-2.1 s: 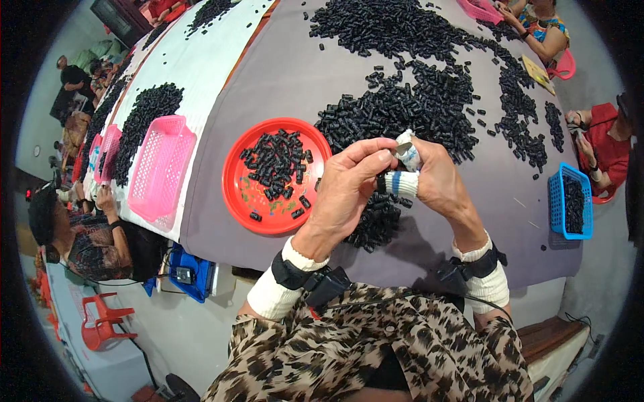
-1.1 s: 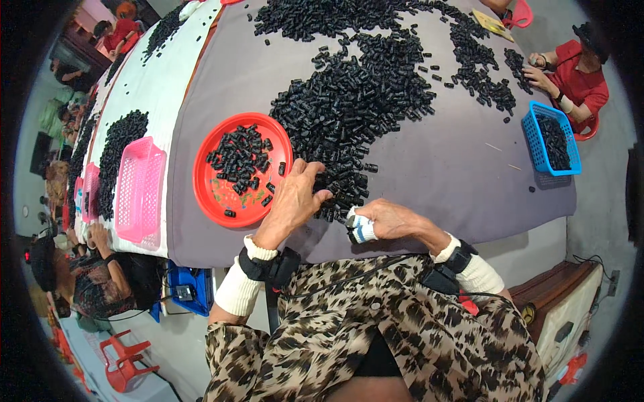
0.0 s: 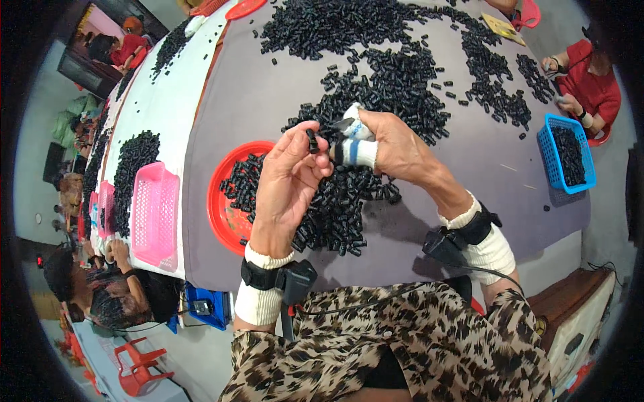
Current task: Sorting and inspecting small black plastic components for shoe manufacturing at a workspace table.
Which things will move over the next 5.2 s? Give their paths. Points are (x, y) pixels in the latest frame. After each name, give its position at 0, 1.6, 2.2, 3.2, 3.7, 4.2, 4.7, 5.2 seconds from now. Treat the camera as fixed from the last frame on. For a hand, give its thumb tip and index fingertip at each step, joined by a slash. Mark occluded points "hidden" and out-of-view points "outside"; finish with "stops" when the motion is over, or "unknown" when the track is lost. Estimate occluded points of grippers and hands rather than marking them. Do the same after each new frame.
small trimming knife with cloth-wrapped handle: (351, 127) (351, 106) (363, 104) (342, 116) (346, 118) (344, 123) (344, 125) (348, 127)
small black plastic cylinder: (312, 141) (322, 123) (323, 117) (328, 130) (332, 133) (330, 136) (333, 137) (335, 141)
left hand: (294, 132)/(313, 126) (301, 112)/(314, 101) (303, 111)/(319, 95) (306, 115)/(322, 105) (312, 118)/(326, 109) (315, 119)/(328, 111) (319, 120)/(330, 113) (322, 125)/(333, 117)
right hand: (340, 149)/(347, 141) (328, 139)/(318, 103) (334, 133)/(337, 104) (328, 151)/(345, 130) (331, 153)/(346, 135) (329, 154)/(344, 138) (331, 151)/(344, 139) (334, 158)/(339, 138)

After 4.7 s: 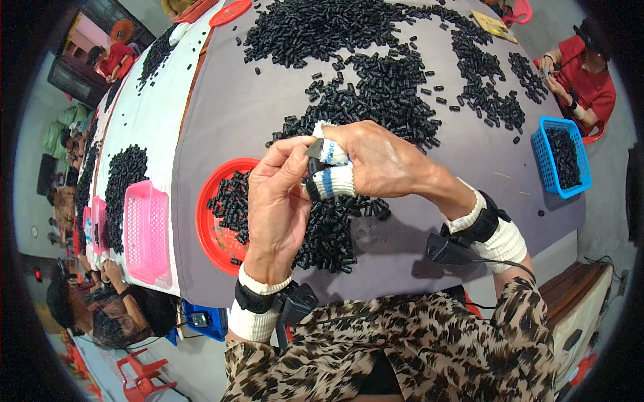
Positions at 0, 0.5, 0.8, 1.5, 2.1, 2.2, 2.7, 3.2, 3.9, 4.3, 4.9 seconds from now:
right hand: (312, 183)/(326, 165) (316, 191)/(322, 164) (318, 183)/(336, 161) (317, 192)/(333, 161) (319, 189)/(335, 164) (318, 189)/(338, 164) (315, 195)/(329, 162) (317, 193)/(329, 160) (321, 194)/(334, 162) (321, 195)/(332, 165) (318, 191)/(331, 165)

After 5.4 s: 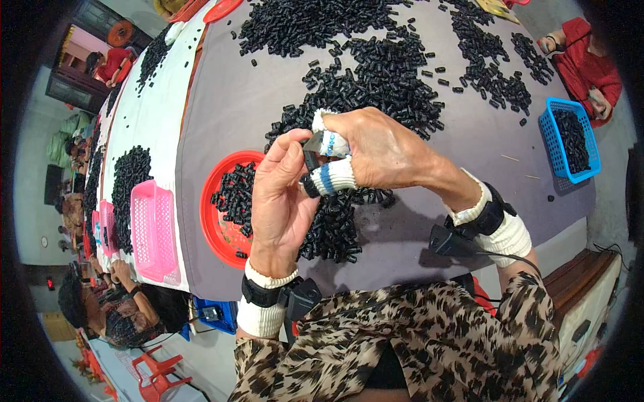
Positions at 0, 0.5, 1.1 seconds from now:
small black plastic cylinder: (311, 161) (315, 161) (322, 151)
left hand: (286, 152)/(303, 130) (294, 153)/(307, 131) (306, 144)/(311, 130)

